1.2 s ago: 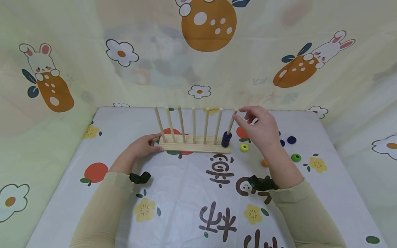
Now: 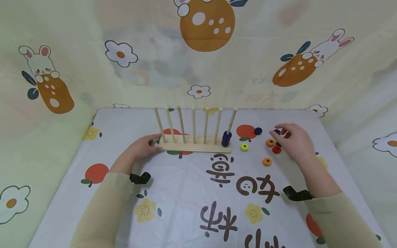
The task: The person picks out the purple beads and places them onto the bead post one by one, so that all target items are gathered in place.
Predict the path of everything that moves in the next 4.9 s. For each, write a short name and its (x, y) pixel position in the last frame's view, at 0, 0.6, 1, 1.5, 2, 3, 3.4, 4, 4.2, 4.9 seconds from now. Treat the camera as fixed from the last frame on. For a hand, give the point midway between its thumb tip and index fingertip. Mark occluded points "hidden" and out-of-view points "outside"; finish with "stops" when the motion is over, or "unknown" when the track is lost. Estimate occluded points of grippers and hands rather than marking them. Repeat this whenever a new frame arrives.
purple bead: (279, 143) (279, 143) (279, 143) (280, 142) (280, 142) (280, 137) (277, 134) (268, 130) (265, 128) (252, 120)
right hand: (275, 130) (286, 139) (287, 141) (287, 144) (285, 144) (284, 139) (281, 137) (272, 131) (269, 130) (256, 122)

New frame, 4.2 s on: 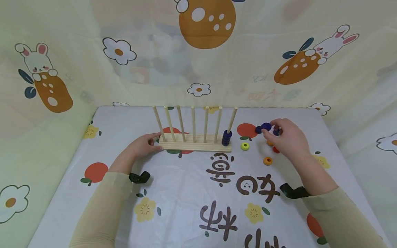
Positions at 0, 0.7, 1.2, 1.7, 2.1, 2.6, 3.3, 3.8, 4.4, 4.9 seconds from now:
purple bead: (266, 127) (252, 119) (247, 110) (242, 107) (237, 106) (235, 107) (235, 109) (229, 130) stops
right hand: (270, 129) (257, 121) (252, 113) (247, 109) (243, 108) (241, 109) (241, 111) (242, 111) (246, 112) (261, 115)

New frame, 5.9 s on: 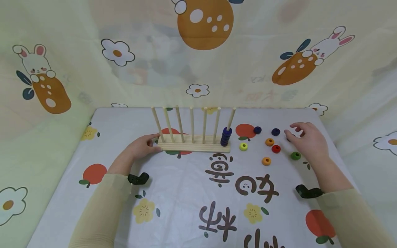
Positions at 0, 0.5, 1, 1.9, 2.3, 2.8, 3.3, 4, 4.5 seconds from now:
purple bead: (291, 138) (291, 138) (290, 137) (291, 137) (289, 134) (282, 128) (272, 123) (255, 118) (246, 111)
right hand: (290, 129) (296, 134) (294, 139) (294, 140) (292, 137) (285, 130) (275, 126) (260, 121) (249, 114)

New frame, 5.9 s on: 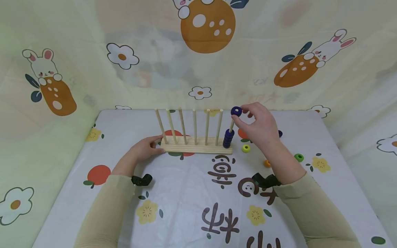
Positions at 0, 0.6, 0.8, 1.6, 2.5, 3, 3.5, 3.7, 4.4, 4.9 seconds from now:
purple bead: (236, 112) (236, 112) (234, 116) (230, 129) stops
purple bead: (280, 134) (280, 134) (280, 134) (280, 134) (280, 134) (280, 134) (278, 133) (278, 133) (276, 128) (270, 123)
right hand: (242, 114) (243, 115) (244, 115) (251, 118) (280, 126) (282, 132) (281, 135) (281, 135) (280, 131) (274, 126)

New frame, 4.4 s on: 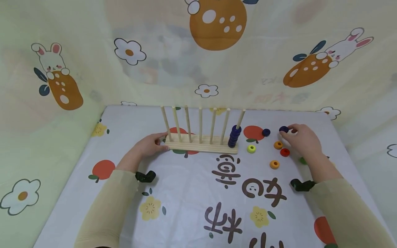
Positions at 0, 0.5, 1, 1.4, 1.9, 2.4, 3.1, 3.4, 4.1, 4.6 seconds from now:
purple bead: (283, 130) (278, 124) (270, 121) (261, 116) (256, 107) (248, 106) (245, 107) (245, 108) (239, 123) (239, 123)
right hand: (287, 132) (282, 127) (274, 124) (267, 118) (261, 110) (252, 109) (249, 110) (250, 110) (248, 111) (253, 110)

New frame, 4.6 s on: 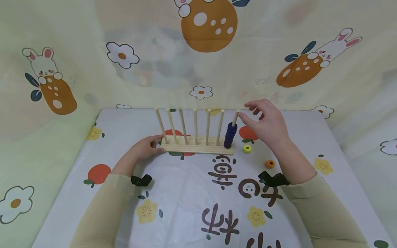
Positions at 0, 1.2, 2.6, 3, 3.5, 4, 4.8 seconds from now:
purple bead: (260, 133) (260, 133) (261, 132) (261, 131) (259, 127) (257, 125) (254, 121)
right hand: (247, 111) (266, 122) (266, 133) (265, 132) (263, 129) (262, 128) (260, 124)

